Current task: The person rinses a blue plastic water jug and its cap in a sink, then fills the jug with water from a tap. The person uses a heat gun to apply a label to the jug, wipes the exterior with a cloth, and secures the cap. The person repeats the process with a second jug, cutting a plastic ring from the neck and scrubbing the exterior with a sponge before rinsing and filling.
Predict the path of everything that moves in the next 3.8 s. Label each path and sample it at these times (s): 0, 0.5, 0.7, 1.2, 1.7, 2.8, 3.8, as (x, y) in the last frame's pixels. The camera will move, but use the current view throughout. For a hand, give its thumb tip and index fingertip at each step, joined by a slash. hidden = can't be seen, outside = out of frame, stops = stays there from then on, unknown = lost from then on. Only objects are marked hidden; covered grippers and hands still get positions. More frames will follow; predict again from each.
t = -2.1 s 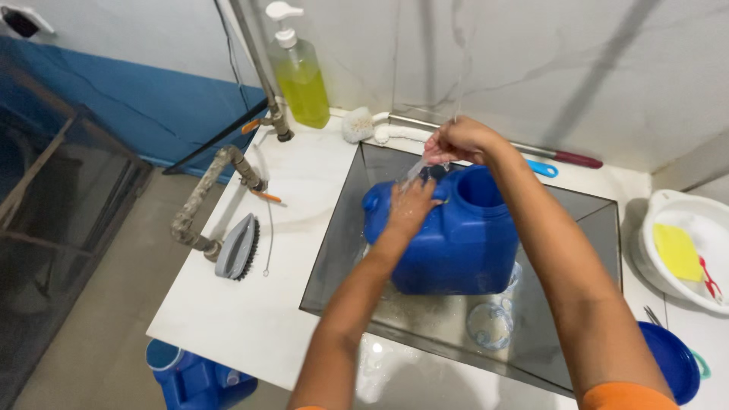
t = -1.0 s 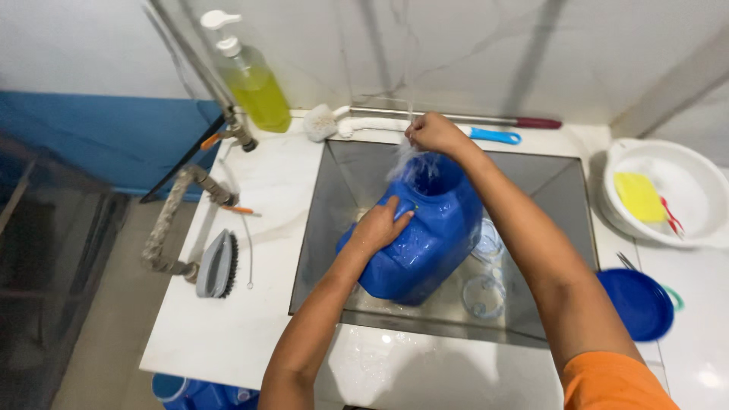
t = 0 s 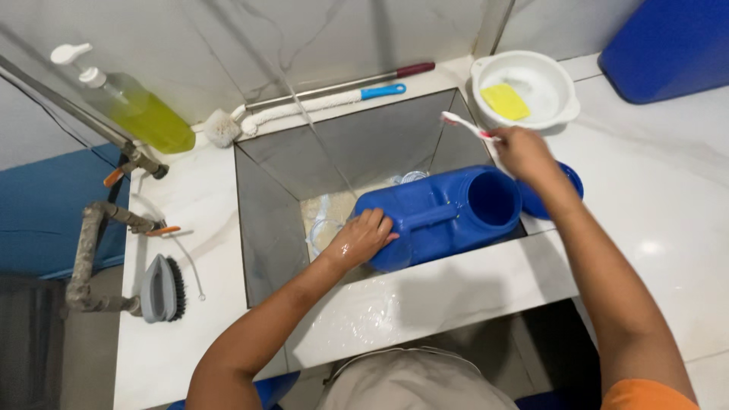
blue plastic water jug: (439, 219) (423, 219) (426, 218) (436, 222) (424, 223) (427, 228) (437, 216)
red and white toothbrush: (469, 126) (394, 197) (394, 194) (387, 210) (405, 233) (399, 256) (528, 104)
small blue spout cap: (237, 165) (237, 165) (237, 165) (369, 216) hidden (371, 198) hidden
left hand: (395, 239)/(385, 227) (379, 220)/(375, 221) (371, 238)/(373, 229) (389, 209)/(378, 206) (319, 103)/(322, 100) (390, 194)/(397, 186) (397, 242)/(389, 226)
right hand: (496, 144)/(489, 134) (431, 219)/(417, 201) (431, 212)/(418, 197) (427, 230)/(405, 216) (440, 262)/(415, 236) (429, 278)/(411, 254) (539, 116)/(532, 97)

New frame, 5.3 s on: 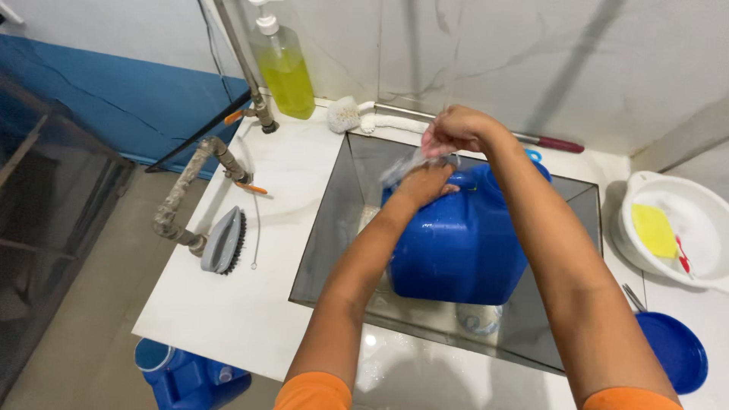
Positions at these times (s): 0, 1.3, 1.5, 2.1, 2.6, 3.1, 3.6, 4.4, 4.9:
blue plastic water jug: (458, 237) (429, 236) (434, 237) (404, 166) (322, 94) (336, 100) (473, 179) (581, 207) (576, 210)
left hand: (465, 189)/(456, 165) (405, 207)/(389, 208) (416, 203)/(396, 196) (327, 221)/(349, 224) (174, 207)/(213, 191) (196, 197)/(228, 191) (362, 85)/(370, 58) (224, 130)/(229, 138) (241, 146)/(206, 136)
right hand: (433, 129)/(424, 137) (427, 142)/(422, 144) (422, 141)/(422, 146) (406, 81)/(424, 34) outside outside (496, 179)/(499, 160) (476, 230)/(474, 217) (475, 228)/(472, 218)

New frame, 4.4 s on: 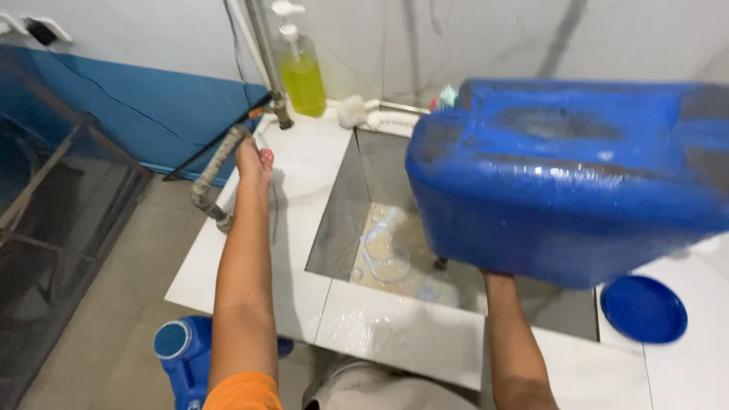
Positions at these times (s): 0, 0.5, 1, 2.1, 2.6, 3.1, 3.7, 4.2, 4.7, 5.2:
blue plastic water jug: (564, 177) (552, 181) (509, 186) (463, 138) (456, 205) (460, 241) (449, 242) (453, 224) outside outside
left hand: (249, 127)/(252, 134) (264, 141)/(232, 133) (261, 149)/(231, 129) (369, 142)/(353, 116) (345, 126)/(315, 102) (457, 196)/(463, 183) (448, 203)/(444, 188) (467, 200)/(472, 180) outside outside
right hand: (475, 208)/(473, 199) (473, 206)/(471, 200) (474, 211)/(471, 205) (471, 180)/(466, 179) (541, 187)/(552, 185) (459, 150)/(458, 143) (433, 124)/(425, 129) (585, 196)/(577, 190) outside outside

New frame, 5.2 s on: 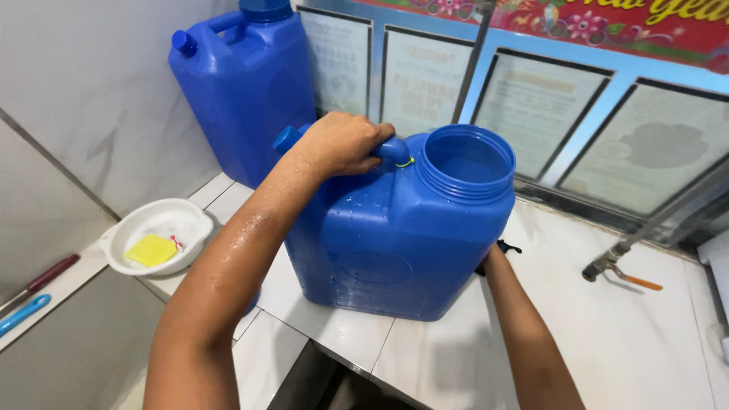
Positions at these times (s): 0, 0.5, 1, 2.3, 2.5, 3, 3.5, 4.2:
blue plastic water jug: (399, 228) (387, 225) (387, 243) stops
large round blue jug cap: (251, 302) (251, 302) (217, 287) outside outside outside outside outside
left hand: (374, 161)/(376, 143) (371, 162)/(374, 115) (265, 279)/(253, 265) outside outside outside outside outside
right hand: (451, 207)/(443, 217) (439, 200)/(432, 202) (448, 205)/(443, 202) outside outside outside outside outside

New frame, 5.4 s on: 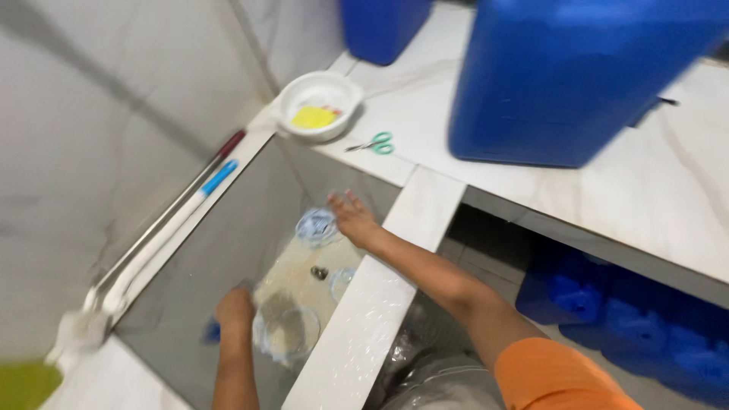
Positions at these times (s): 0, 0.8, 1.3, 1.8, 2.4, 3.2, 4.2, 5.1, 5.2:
large round blue jug cap: (213, 331) outside outside outside outside outside outside outside outside
left hand: (259, 282)/(251, 278) outside/(725, 194) outside outside outside outside outside outside outside
right hand: (317, 227)/(312, 221) outside outside outside outside outside outside outside outside

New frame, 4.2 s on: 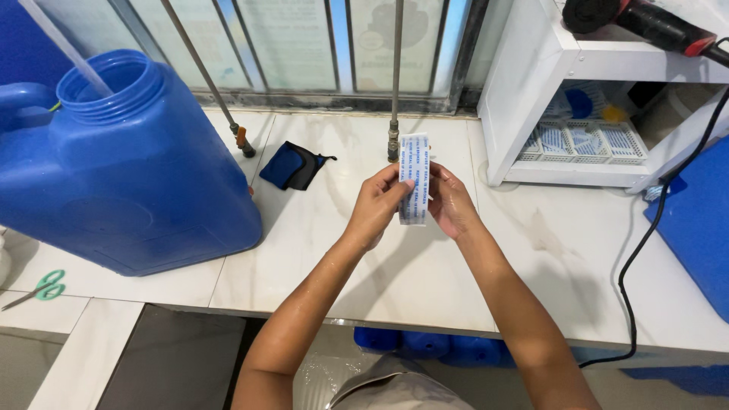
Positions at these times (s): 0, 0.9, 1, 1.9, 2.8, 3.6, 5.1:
large round blue jug cap: (413, 180) (411, 173) (405, 170) (380, 153) (334, 148) (337, 141) (323, 156)
white and blue printed seal label: (413, 180) (413, 172) (408, 169) (384, 150) (338, 143) (335, 149) (323, 156)
red and black heat gun: (627, 16) (627, 16) (627, 16) (643, 72) (469, 239) (480, 239) (478, 227)
left hand: (410, 182)/(419, 170) (404, 161)/(417, 156) (400, 156)/(412, 152) (378, 141)/(384, 132) (332, 136)/(336, 133) (298, 131)/(308, 130) (287, 145)/(309, 142)
right hand: (427, 173)/(420, 162) (477, 180)/(474, 162) (539, 120)/(548, 99) (602, 139)/(600, 119) (450, 269)/(449, 254) (464, 274)/(455, 262) (465, 265)/(453, 251)

